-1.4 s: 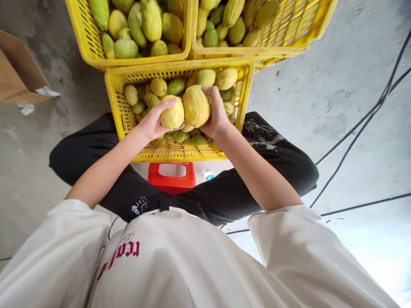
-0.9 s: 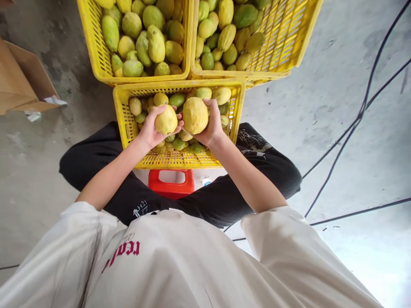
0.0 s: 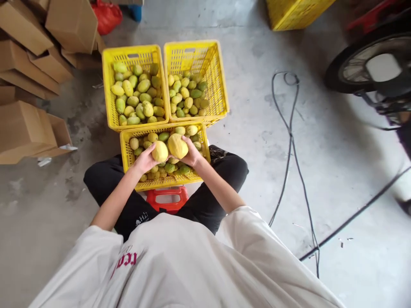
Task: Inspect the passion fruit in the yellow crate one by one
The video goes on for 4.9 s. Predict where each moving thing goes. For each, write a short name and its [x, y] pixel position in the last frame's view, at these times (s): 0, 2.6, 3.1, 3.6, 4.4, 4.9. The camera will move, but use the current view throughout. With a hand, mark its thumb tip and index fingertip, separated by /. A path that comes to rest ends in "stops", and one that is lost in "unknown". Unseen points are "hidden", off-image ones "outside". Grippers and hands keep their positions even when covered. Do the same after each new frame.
left hand: [156, 143]/[159, 143] [134, 162]/[122, 156] [128, 167]/[125, 165] [129, 168]/[127, 164] stops
right hand: [178, 138]/[172, 138] [164, 189]/[166, 183] [173, 186]/[174, 184] [175, 189]/[176, 184] [173, 187]/[175, 185] [157, 176]/[155, 176]

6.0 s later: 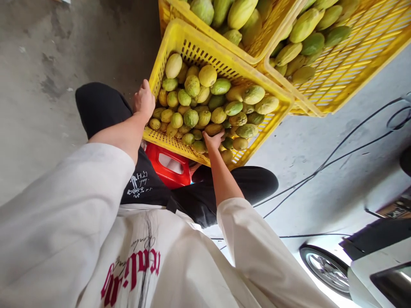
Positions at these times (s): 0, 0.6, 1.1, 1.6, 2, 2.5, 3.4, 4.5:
ridged yellow passion fruit: [213, 129] [210, 128] [206, 131] [205, 135] [200, 147] [208, 148] [222, 173] [224, 169]
left hand: [152, 94]/[147, 84] [151, 95]/[147, 85] [160, 93]/[148, 83] [151, 96]/[145, 82] [152, 93]/[148, 84] [151, 93]/[145, 83] [164, 106]/[171, 88] unknown
right hand: [204, 133]/[219, 126] [202, 132]/[217, 125] [198, 127]/[205, 126] [205, 126]/[208, 127] [201, 136]/[200, 138] [205, 143]/[204, 145] [201, 151]/[199, 152] [200, 144]/[197, 145]

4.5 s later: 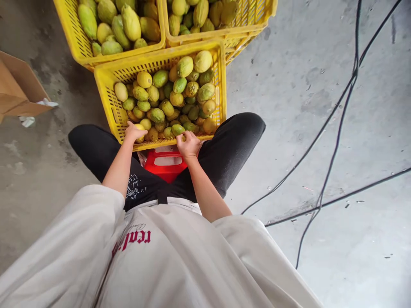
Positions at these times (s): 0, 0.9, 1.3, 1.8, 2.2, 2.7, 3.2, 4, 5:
ridged yellow passion fruit: [184, 139] [181, 144] [179, 147] [174, 144] [172, 145] [183, 144] [178, 139] [174, 140] [178, 137]
round yellow passion fruit: hidden [156, 160] [156, 157] [153, 155] [153, 153] [151, 150] [152, 145] stops
right hand: [179, 134]/[179, 136] [184, 120]/[175, 133] [179, 122]/[172, 132] [176, 138]/[170, 131] [171, 143]/[171, 131] [183, 131]/[178, 130] [177, 129]/[174, 130] [173, 129]/[168, 131] [178, 124]/[173, 129]

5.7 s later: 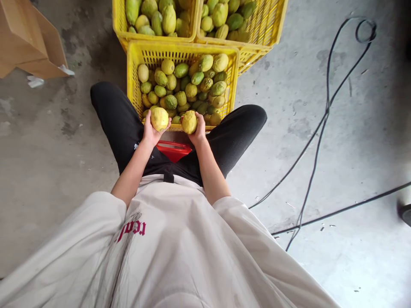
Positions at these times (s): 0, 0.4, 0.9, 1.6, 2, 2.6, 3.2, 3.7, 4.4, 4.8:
left hand: [149, 109]/[159, 108] [146, 112]/[159, 108] [152, 107]/[163, 108] [158, 109]/[165, 112] [152, 109]/[163, 111] [151, 107]/[159, 110] [144, 113]/[152, 113] unknown

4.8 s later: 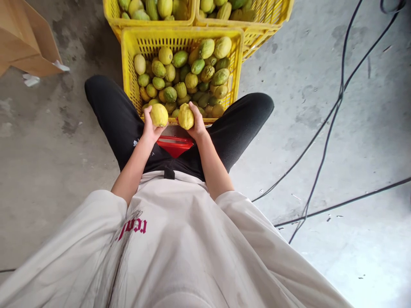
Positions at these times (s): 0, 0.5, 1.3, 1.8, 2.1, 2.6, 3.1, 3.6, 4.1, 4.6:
left hand: [148, 103]/[155, 105] [152, 103]/[161, 104] [152, 107]/[162, 105] [150, 106]/[157, 109] [151, 110]/[160, 107] [156, 106]/[160, 110] [150, 107]/[160, 109] [152, 108]/[158, 113] [152, 106]/[163, 110] [152, 109]/[162, 110]
right hand: [188, 94]/[183, 107] [188, 93]/[182, 105] [198, 99]/[186, 103] [188, 95]/[183, 105] [189, 99]/[182, 103] [191, 99]/[187, 104] [194, 96]/[187, 106] [198, 101]/[191, 104] [202, 94]/[192, 106] [199, 102]/[191, 105]

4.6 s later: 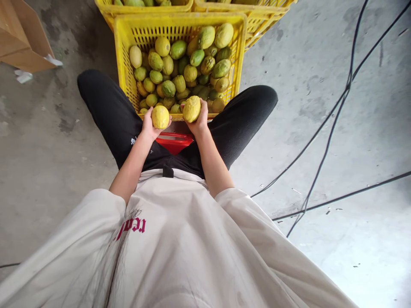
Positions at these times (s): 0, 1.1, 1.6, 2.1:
right hand: [199, 96]/[191, 100] [196, 88]/[189, 98] [195, 97]/[189, 103] [194, 101]/[185, 104]

